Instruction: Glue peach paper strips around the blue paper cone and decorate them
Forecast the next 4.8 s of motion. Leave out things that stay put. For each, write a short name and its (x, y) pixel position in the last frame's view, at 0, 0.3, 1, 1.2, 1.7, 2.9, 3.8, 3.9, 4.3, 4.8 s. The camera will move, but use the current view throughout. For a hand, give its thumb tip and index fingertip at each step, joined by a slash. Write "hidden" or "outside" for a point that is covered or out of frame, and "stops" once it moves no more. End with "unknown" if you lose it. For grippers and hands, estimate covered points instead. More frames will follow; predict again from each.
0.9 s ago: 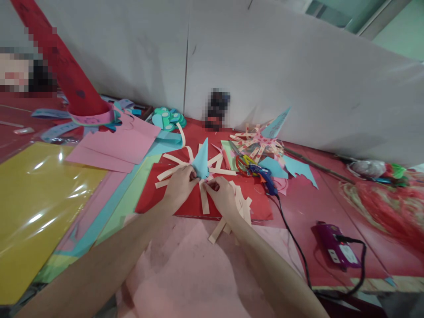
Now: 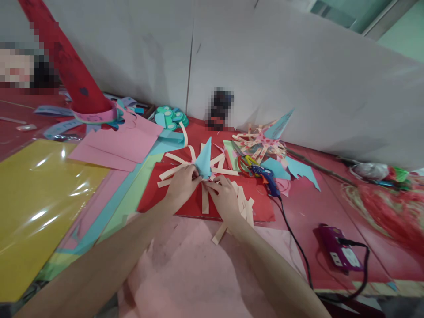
left hand: (199, 176)/(197, 179) (199, 176)/(197, 178) (199, 176)/(197, 178) (199, 175)/(197, 179) (199, 175)/(197, 178) (201, 179)/(201, 180) (187, 165)/(190, 170) (187, 164)/(190, 169) (183, 162)/(188, 167) (190, 168)/(190, 175)

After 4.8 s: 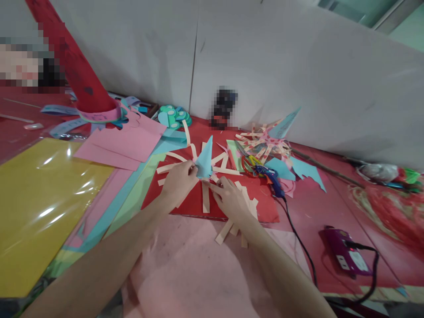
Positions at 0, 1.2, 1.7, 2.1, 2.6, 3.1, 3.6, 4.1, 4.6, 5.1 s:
blue paper cone with plain peach strips: (205, 164) (205, 165) (205, 164) (205, 164) (205, 165) (204, 165) (205, 163) (207, 163) (205, 164) (200, 156)
left hand: (194, 167)/(194, 175) (202, 182)/(193, 163) (201, 182)/(192, 163) (201, 182)/(192, 163) (203, 182)/(193, 163) (204, 181)/(194, 162) (202, 173)/(196, 155) (205, 173)/(203, 154) (204, 169)/(204, 151) (202, 163)/(200, 150)
right hand: (215, 190)/(204, 182) (212, 190)/(204, 183) (212, 191)/(203, 189) (213, 190)/(203, 182) (218, 190)/(207, 185) (235, 183)/(225, 182) (233, 182)/(226, 182) (231, 180)/(225, 181) (231, 170)/(228, 172) (230, 170)/(227, 173)

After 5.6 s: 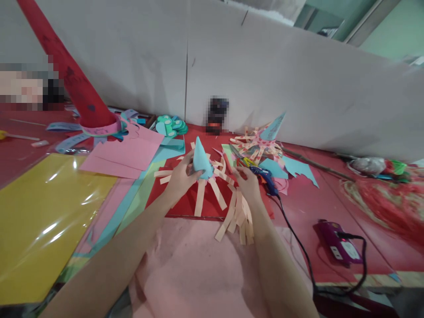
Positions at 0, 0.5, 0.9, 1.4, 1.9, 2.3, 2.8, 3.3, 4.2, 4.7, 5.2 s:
dark blue hot glue gun: (266, 176) (266, 176) (267, 175) (265, 169) (256, 157) (251, 161) (243, 167) (237, 169) (232, 174) stops
left hand: (202, 170)/(199, 153) (201, 174)/(200, 159) (201, 175)/(202, 157) (200, 175)/(203, 160) (207, 176)/(207, 177) (215, 221)/(215, 207) (213, 215)/(213, 212) (204, 208)/(211, 208) (203, 195)/(200, 185) stops
right hand: (232, 168)/(230, 172) (218, 181)/(217, 184) (256, 169)/(253, 170) (267, 170)/(267, 178) (257, 163)/(253, 165) (243, 167)/(254, 167) (235, 174)/(246, 169) (232, 179)/(241, 172) (228, 183)/(235, 174) stops

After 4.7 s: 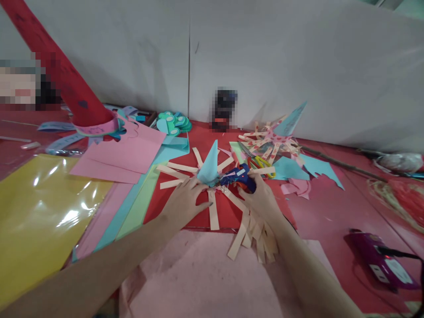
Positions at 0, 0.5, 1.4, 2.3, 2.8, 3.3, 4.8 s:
left hand: (211, 200)/(207, 189) (212, 201)/(208, 192) (212, 200)/(210, 198) (212, 200)/(209, 200) (211, 201)/(210, 200) (211, 201)/(210, 197) (212, 200)/(208, 194)

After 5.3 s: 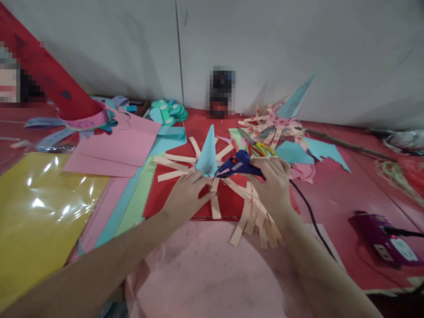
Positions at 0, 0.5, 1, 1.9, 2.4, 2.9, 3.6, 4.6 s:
dark blue hot glue gun: (240, 164) (239, 165) (236, 167) (236, 167) (238, 166) (241, 164) (258, 153) (260, 153)
left hand: (215, 190)/(210, 189) (213, 187)/(213, 188) (214, 184)/(225, 171) (210, 180)/(227, 169) (203, 178)/(206, 171) (208, 189)/(207, 179) (219, 205)/(218, 185) (218, 209)/(215, 186)
right hand: (245, 169)/(248, 166) (245, 169)/(244, 166) (243, 173)/(239, 168) (244, 171)/(240, 169) (243, 171)/(244, 169) (249, 168)/(249, 167) (255, 161)/(263, 159) (256, 160)/(265, 159)

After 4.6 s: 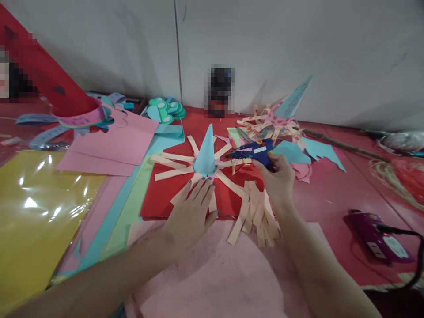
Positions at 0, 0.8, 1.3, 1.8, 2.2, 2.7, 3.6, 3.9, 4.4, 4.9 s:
blue paper cone with plain peach strips: (205, 156) (205, 157) (204, 149) (206, 139) (203, 151) (204, 143) (205, 151) (207, 148) (204, 152) (206, 152)
dark blue hot glue gun: (258, 152) (270, 146) (283, 142) (291, 141) (281, 141) (286, 141) (315, 138) (297, 138) (245, 157) (242, 158)
left hand: (216, 208)/(213, 185) (201, 171)/(197, 152) (208, 142)/(205, 128) (210, 128)/(209, 105) (209, 144)/(210, 128) (225, 153)/(224, 155) (267, 162)/(267, 166) (211, 162)/(215, 159) (203, 178)/(203, 173) (204, 179)/(205, 179)
right hand: (254, 159)/(263, 158) (266, 154)/(275, 155) (278, 149)/(285, 151) (287, 148)/(289, 151) (275, 150)/(280, 150) (280, 148)/(284, 150) (309, 145)/(310, 150) (291, 146)/(295, 149) (244, 166)/(251, 160) (240, 168)/(248, 162)

